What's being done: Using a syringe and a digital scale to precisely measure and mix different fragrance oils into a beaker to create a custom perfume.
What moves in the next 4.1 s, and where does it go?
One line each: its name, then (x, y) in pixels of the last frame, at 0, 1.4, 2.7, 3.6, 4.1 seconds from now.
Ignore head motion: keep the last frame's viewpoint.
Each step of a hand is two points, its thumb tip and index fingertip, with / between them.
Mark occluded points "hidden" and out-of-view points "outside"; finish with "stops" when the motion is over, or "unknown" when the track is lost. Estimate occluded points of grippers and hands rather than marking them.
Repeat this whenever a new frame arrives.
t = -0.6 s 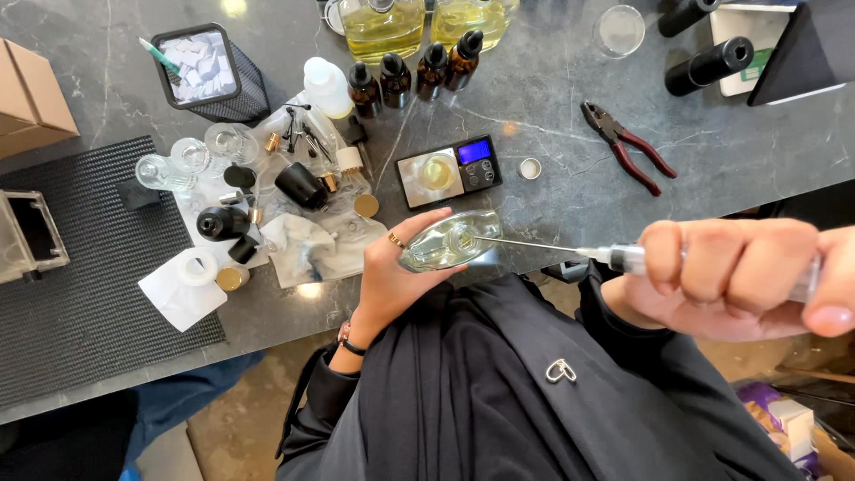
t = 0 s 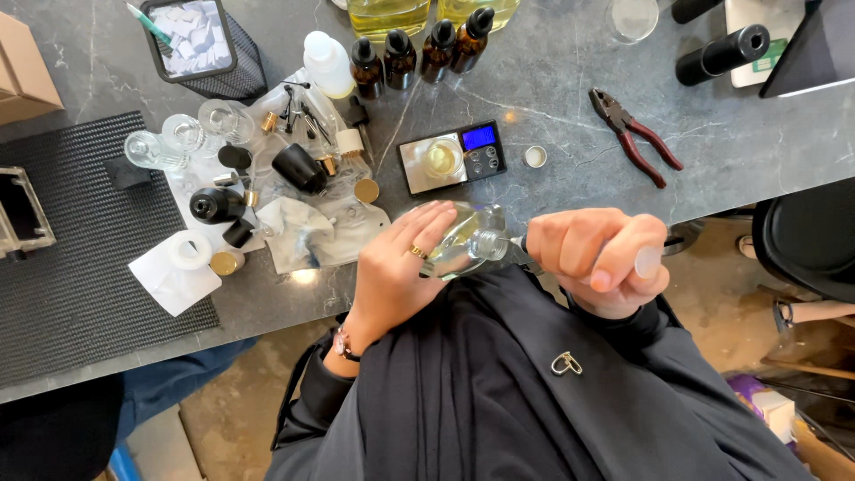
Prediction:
clear glass perfume bottle: (461, 240) (403, 241) (440, 227) (449, 235) (411, 242)
clear plastic syringe with needle: (581, 251) (538, 143) (602, 204) (620, 203) (527, 141)
left hand: (470, 246)/(455, 215) (414, 255)/(392, 218) (448, 246)/(424, 203) (452, 254)/(438, 213) (421, 255)/(402, 219)
right hand: (642, 270)/(605, 285) (637, 129)/(558, 159) (693, 200)/(668, 219) (725, 196)/(682, 213) (617, 129)/(546, 163)

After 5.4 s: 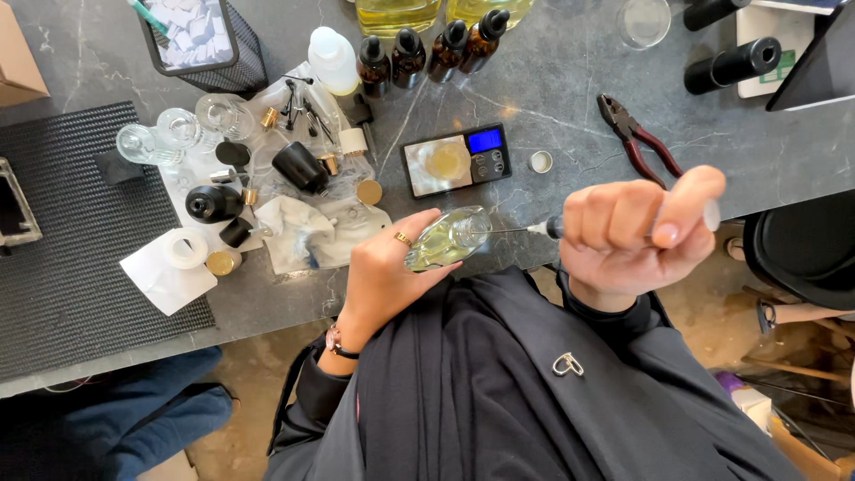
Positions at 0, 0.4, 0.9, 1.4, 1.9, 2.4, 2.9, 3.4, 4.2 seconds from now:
clear glass perfume bottle: (448, 238) (454, 245) (453, 248) (430, 242) (414, 248) (415, 243) (444, 238) (446, 241) (419, 242)
clear plastic syringe with needle: (615, 223) (555, 234) (544, 244) (699, 203) (539, 143) (574, 147) (566, 211) (539, 227) (584, 156)
left hand: (455, 259)/(435, 214) (460, 260)/(446, 223) (461, 267)/(447, 228) (440, 264)/(418, 222) (425, 266)/(405, 227) (427, 261)/(405, 220) (452, 255)/(435, 214) (455, 258)/(441, 219) (428, 262)/(403, 222)
right hand: (705, 229)/(668, 236) (618, 238)/(579, 254) (597, 246)/(549, 260) outside/(737, 231) (613, 117)/(555, 159) (652, 137)/(619, 140) (637, 205)/(602, 216) (597, 224)/(546, 235) (689, 149)/(594, 177)

